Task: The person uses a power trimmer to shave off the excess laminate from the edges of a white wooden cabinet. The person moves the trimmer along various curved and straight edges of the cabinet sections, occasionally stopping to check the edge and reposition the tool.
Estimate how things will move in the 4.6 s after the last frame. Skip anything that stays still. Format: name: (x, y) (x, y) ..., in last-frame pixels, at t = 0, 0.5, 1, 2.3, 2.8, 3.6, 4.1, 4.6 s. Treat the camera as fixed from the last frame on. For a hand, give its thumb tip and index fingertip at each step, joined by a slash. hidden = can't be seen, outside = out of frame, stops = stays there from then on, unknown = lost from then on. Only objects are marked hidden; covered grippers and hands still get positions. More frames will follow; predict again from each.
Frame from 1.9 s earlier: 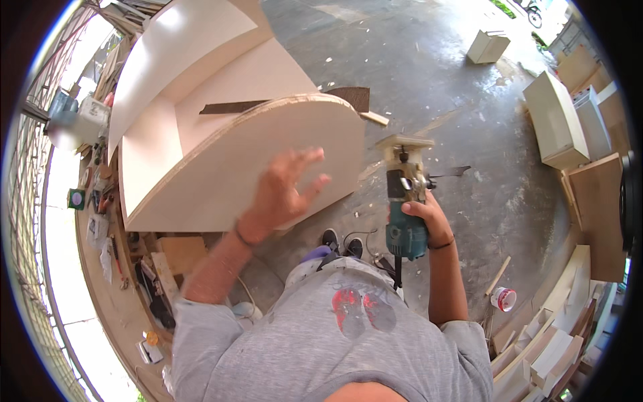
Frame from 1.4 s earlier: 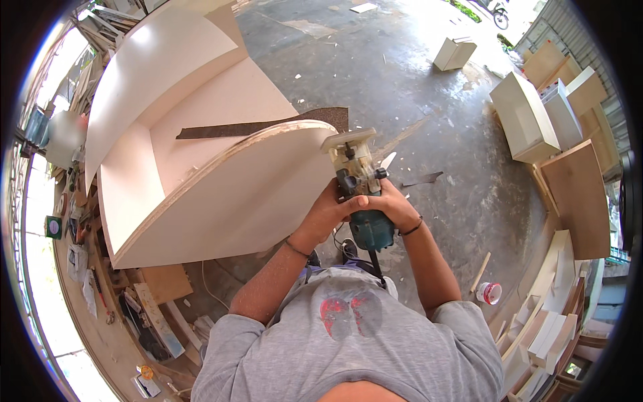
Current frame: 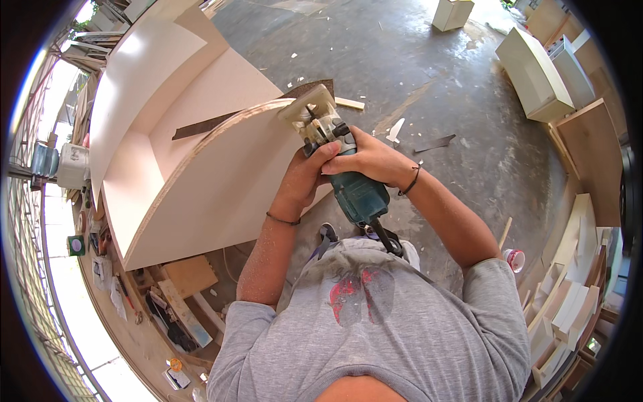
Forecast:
teal power trimmer: (337, 156) (335, 158) (336, 157) (325, 160) (316, 165) (296, 177) (275, 192) (246, 205)
left hand: (333, 144)/(335, 134) (327, 146)/(331, 133) (330, 142)/(335, 131) (317, 152)/(322, 133) (300, 156)/(312, 135) (271, 168)/(283, 170) (247, 188)/(278, 155) (219, 213)/(249, 172)
right hand: (327, 166)/(332, 143) (320, 170)/(330, 137) (321, 168)/(327, 136) (306, 182)/(326, 136) (296, 191)/(317, 142) (278, 208)/(309, 155) (259, 223)/(293, 167) (233, 239)/(271, 183)

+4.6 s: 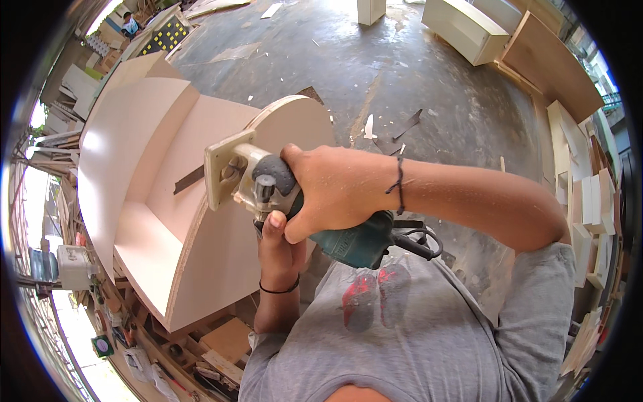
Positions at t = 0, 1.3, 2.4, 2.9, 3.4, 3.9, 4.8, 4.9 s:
teal power trimmer: (293, 199) (441, 138) (343, 144) (341, 145) (343, 145) (344, 145) (348, 151) (347, 151)
left hand: (270, 213)/(280, 175) (281, 128)/(287, 115) (343, 135)/(321, 137) (338, 135)/(319, 140) (338, 137)/(323, 138) (342, 137)/(328, 143) (350, 142)/(339, 148) (352, 141)/(341, 146)
right hand: (297, 231)/(309, 172) (446, 145)/(430, 144) (351, 155)/(333, 138) (349, 155)/(334, 140) (351, 153)/(335, 142) (354, 153)/(337, 147) (354, 162)/(333, 152) (354, 163)/(333, 152)

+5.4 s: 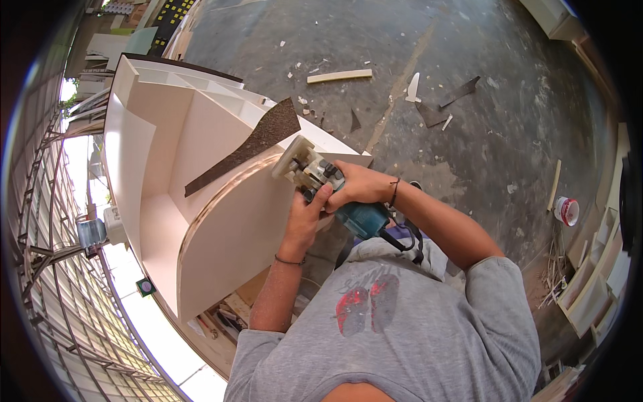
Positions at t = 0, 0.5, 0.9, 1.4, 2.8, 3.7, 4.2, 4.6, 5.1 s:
teal power trimmer: (330, 187) (329, 187) (327, 185) (328, 184) (337, 183) (343, 181) (359, 185) (378, 203) (437, 186)
left hand: (328, 185)/(323, 177) (325, 185)/(322, 176) (323, 183)/(322, 177) (326, 181)/(325, 177) (334, 180)/(333, 176) (340, 180)/(339, 175) (360, 184)/(354, 173) (383, 202)/(370, 182) (290, 205)/(280, 181)
right hand: (330, 206)/(324, 175) (327, 205)/(326, 179) (326, 204)/(328, 182) (328, 203)/(329, 180) (336, 199)/(335, 176) (343, 197)/(345, 175) (357, 199)/(355, 170) (374, 220)/(371, 185) (437, 199)/(427, 180)

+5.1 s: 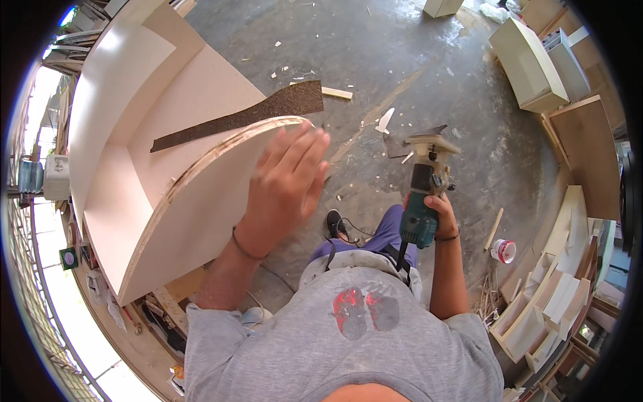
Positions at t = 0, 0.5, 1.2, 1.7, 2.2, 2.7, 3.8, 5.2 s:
teal power trimmer: (426, 191) (444, 204) (358, 183) (327, 180) (328, 176) (329, 177) (324, 183) (326, 183)
left hand: (320, 167)/(326, 137) (312, 153)/(308, 142) (349, 190)/(324, 178) (333, 170)/(319, 164) (332, 163)/(323, 158) (335, 164)/(325, 161) (327, 175)/(321, 171) (331, 173)/(323, 173)
right hand: (427, 200)/(415, 186) (446, 213)/(432, 200) (360, 197)/(349, 168) (327, 196)/(323, 166) (331, 191)/(325, 163) (330, 190)/(325, 167) (328, 193)/(322, 174) (328, 192)/(322, 176)

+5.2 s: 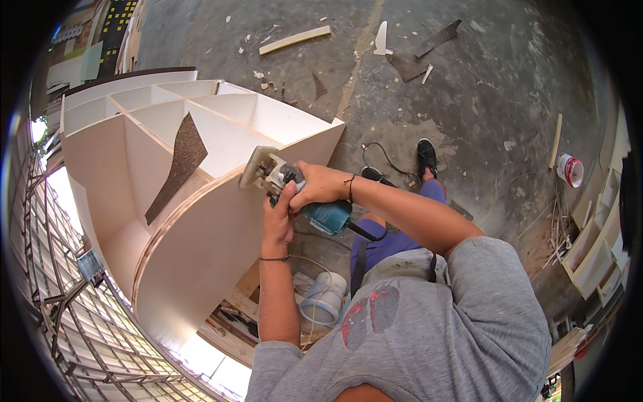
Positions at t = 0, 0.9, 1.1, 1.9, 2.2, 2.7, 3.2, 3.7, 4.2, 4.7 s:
teal power trimmer: (295, 189) (302, 185) (303, 183) (312, 175) (317, 169) (338, 163) (317, 181) (307, 185) (311, 180) (315, 176)
left hand: (291, 182)/(291, 176) (298, 177)/(297, 173) (298, 177)/(298, 173) (310, 169)/(308, 166) (314, 165)/(313, 161) (340, 160)/(332, 155) (311, 181)/(301, 173) (301, 183)/(293, 174) (308, 174)/(301, 168) (312, 169)/(304, 165)
right hand: (294, 208)/(297, 173) (300, 201)/(301, 172) (301, 200)/(302, 170) (311, 190)/(311, 165) (317, 183)/(315, 160) (340, 176)/(334, 147) (318, 197)/(313, 165) (309, 202)/(307, 169) (314, 195)/(311, 168) (316, 191)/(313, 167)

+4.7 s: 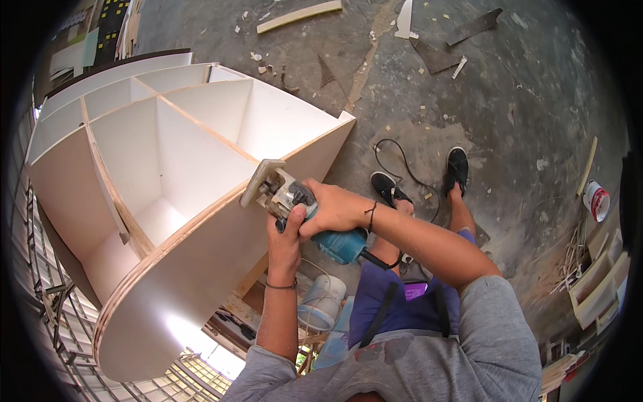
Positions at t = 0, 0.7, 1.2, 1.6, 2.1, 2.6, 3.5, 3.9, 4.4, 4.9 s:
teal power trimmer: (304, 210) (310, 202) (312, 200) (313, 199) (317, 194) (321, 187) (334, 175) (339, 170) (342, 166) (345, 161)
left hand: (298, 206)/(292, 191) (306, 198)/(300, 185) (255, 194)/(290, 180) (254, 193)/(275, 178) (260, 189)/(279, 174) (267, 182)/(285, 169) (286, 170)/(299, 159) (293, 164)/(306, 155) (299, 162)/(311, 153) (305, 158)/(315, 149)
right hand: (303, 235)/(304, 191) (310, 225)/(308, 184) (312, 223)/(311, 182) (313, 221)/(312, 182) (317, 215)/(315, 179) (322, 208)/(321, 174) (335, 191)/(331, 162) (340, 185)/(335, 157) (343, 182)/(339, 155) (348, 174)/(344, 150)

